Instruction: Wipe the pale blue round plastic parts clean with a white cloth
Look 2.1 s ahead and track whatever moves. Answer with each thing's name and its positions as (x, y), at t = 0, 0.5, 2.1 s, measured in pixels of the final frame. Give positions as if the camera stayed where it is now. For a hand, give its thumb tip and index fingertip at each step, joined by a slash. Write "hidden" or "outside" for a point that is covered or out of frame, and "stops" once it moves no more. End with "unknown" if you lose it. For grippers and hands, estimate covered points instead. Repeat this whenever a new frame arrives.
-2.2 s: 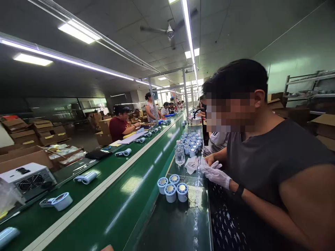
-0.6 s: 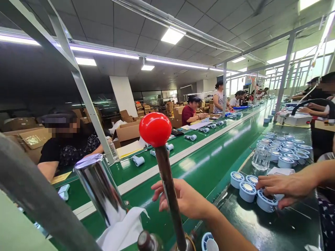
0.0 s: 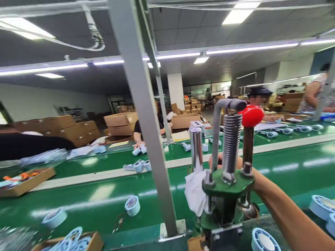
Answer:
white cloth: (195, 192) (192, 187) (300, 236)
right hand: (211, 173)/(211, 175) (215, 177)/(218, 174) (321, 228)/(328, 242)

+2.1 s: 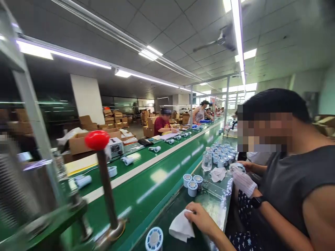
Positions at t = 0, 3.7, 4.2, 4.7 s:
white cloth: (181, 226) (182, 160) (184, 176) (186, 177)
clear plastic bottle: (207, 160) (167, 176) (182, 189) (184, 192)
right hand: (185, 212)/(189, 219) (173, 163)/(178, 158) (181, 181)/(182, 171) (188, 179)/(182, 173)

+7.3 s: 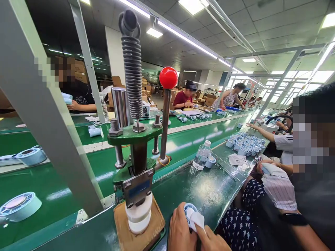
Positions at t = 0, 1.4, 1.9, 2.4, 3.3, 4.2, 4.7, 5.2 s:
white cloth: hidden hidden hidden hidden hidden hidden (180, 212) (197, 217)
pale blue round plastic part: (189, 214) (194, 227) (184, 224) hidden hidden hidden (172, 218) (185, 220)
pale blue round plastic part: (20, 207) (20, 207) (17, 229) outside outside outside outside hidden
left hand: (189, 225)/(187, 207) (189, 230)/(191, 215) (68, 221)/(64, 204) outside outside unknown

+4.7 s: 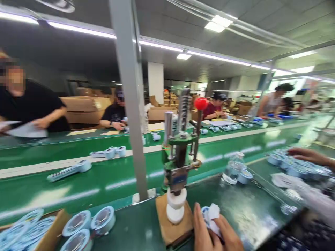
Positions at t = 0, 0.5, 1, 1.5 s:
white cloth: (214, 216) (232, 228) (221, 224) (224, 231)
pale blue round plastic part: (206, 216) (218, 224) stops
left hand: (214, 239)/(204, 207) (222, 241)/(213, 210) (219, 244)/(214, 214) (221, 242)/(216, 215)
right hand: (215, 232)/(210, 220) (235, 228)/(230, 223) (230, 234)/(223, 235) (236, 238)/(224, 235)

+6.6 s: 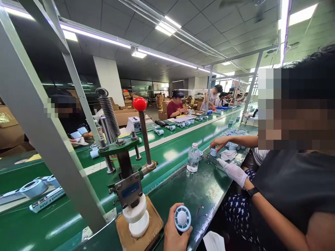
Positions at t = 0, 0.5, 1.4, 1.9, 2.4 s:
white cloth: hidden hidden (201, 216) (192, 223) (189, 217)
pale blue round plastic part: (182, 218) (194, 184) (187, 217) (188, 217) (185, 216)
left hand: (187, 227)/(182, 204) (196, 193)/(194, 177) (190, 230)/(179, 200) (190, 232)/(178, 201) (190, 232)/(178, 202)

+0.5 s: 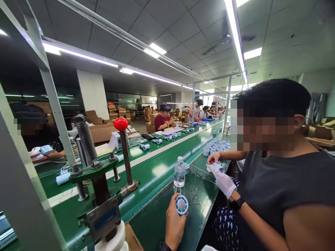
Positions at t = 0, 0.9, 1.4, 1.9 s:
white cloth: hidden (190, 243) outside (178, 249)
pale blue round plastic part: (181, 205) (175, 249) (176, 248) (173, 247)
left hand: (184, 215)/(181, 197) outside/(166, 228) outside/(166, 229) outside/(165, 230)

